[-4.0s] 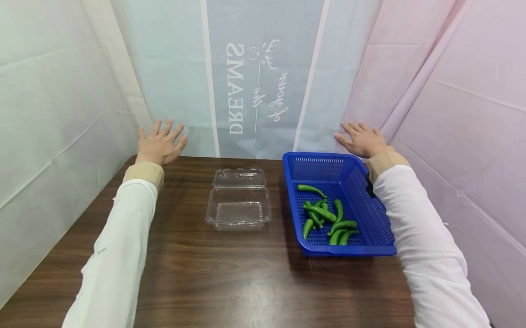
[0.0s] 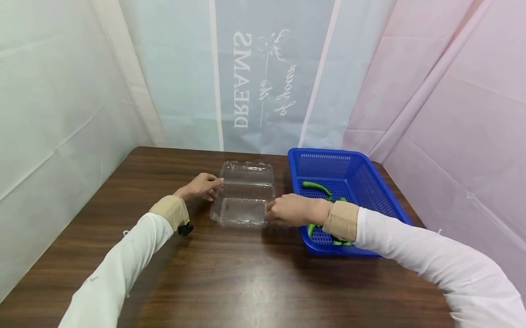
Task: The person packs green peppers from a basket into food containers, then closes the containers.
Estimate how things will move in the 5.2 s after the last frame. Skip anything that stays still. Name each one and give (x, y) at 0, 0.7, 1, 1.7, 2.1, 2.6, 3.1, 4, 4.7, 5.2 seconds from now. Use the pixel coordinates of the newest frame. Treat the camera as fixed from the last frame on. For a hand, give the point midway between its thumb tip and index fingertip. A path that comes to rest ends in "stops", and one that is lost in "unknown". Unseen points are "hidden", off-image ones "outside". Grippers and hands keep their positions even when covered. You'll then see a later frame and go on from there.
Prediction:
green pepper: (328, 210) (328, 210) (328, 210) (328, 210) (328, 210) (328, 210) (328, 210) (330, 208) (327, 190) (320, 178)
right hand: (273, 225) (274, 226) (274, 225) (277, 205) (297, 189) (318, 195) (324, 208) (330, 207) (328, 192) (321, 181)

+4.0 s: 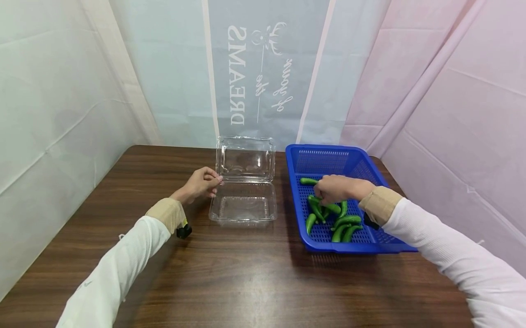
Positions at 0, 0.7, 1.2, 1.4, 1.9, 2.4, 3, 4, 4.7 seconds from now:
green pepper: (328, 205) (325, 187) (318, 175) (308, 173) (288, 177) (260, 189) (249, 199) (239, 210) (244, 216)
right hand: (328, 204) (325, 189) (319, 178) (311, 177) (289, 181) (261, 194) (254, 202) (243, 207) (247, 213)

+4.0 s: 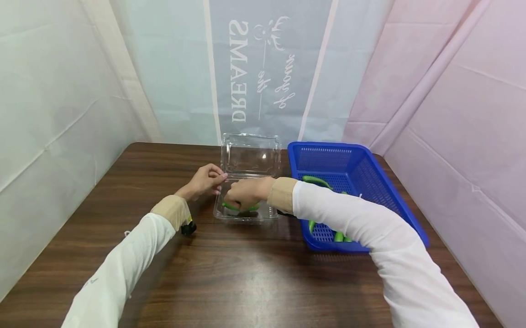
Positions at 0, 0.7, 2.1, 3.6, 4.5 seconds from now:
right hand: (245, 206) (249, 212) (262, 188) (317, 192) (313, 202)

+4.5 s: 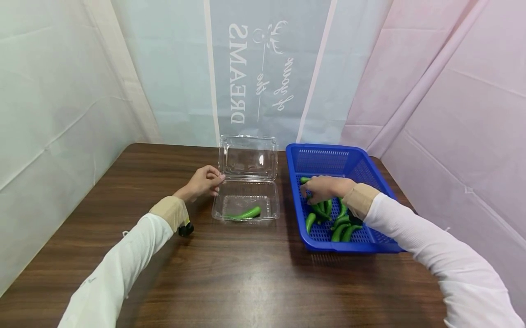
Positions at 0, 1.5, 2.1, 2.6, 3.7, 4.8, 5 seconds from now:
green pepper: (316, 207) (318, 179) (305, 167) (277, 172) (245, 191) (239, 208) (239, 210)
right hand: (310, 203) (313, 178) (299, 167) (273, 174) (240, 194) (241, 205) (241, 208)

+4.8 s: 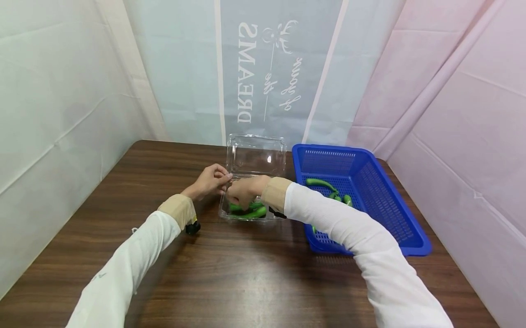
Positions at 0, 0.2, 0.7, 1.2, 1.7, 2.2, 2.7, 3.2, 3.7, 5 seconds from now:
right hand: (247, 205) (247, 208) (249, 206) (244, 202) (256, 193) (287, 184) (323, 185) (344, 199) (358, 217) (365, 224)

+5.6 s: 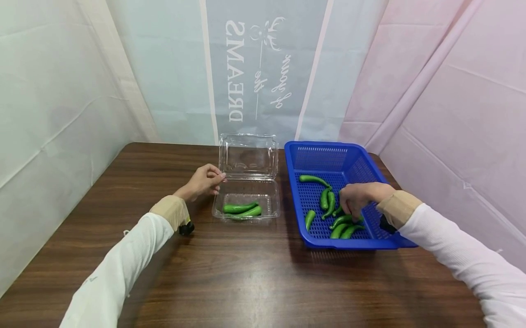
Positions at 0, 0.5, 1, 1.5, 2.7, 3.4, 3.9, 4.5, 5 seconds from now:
curved green pepper: (344, 218) (339, 207) (335, 192) (319, 180) (269, 183) (255, 189) (253, 191) (247, 188) (237, 191)
right hand: (360, 219) (355, 209) (350, 195) (336, 183) (286, 186) (268, 193) (267, 196) (256, 190) (252, 190)

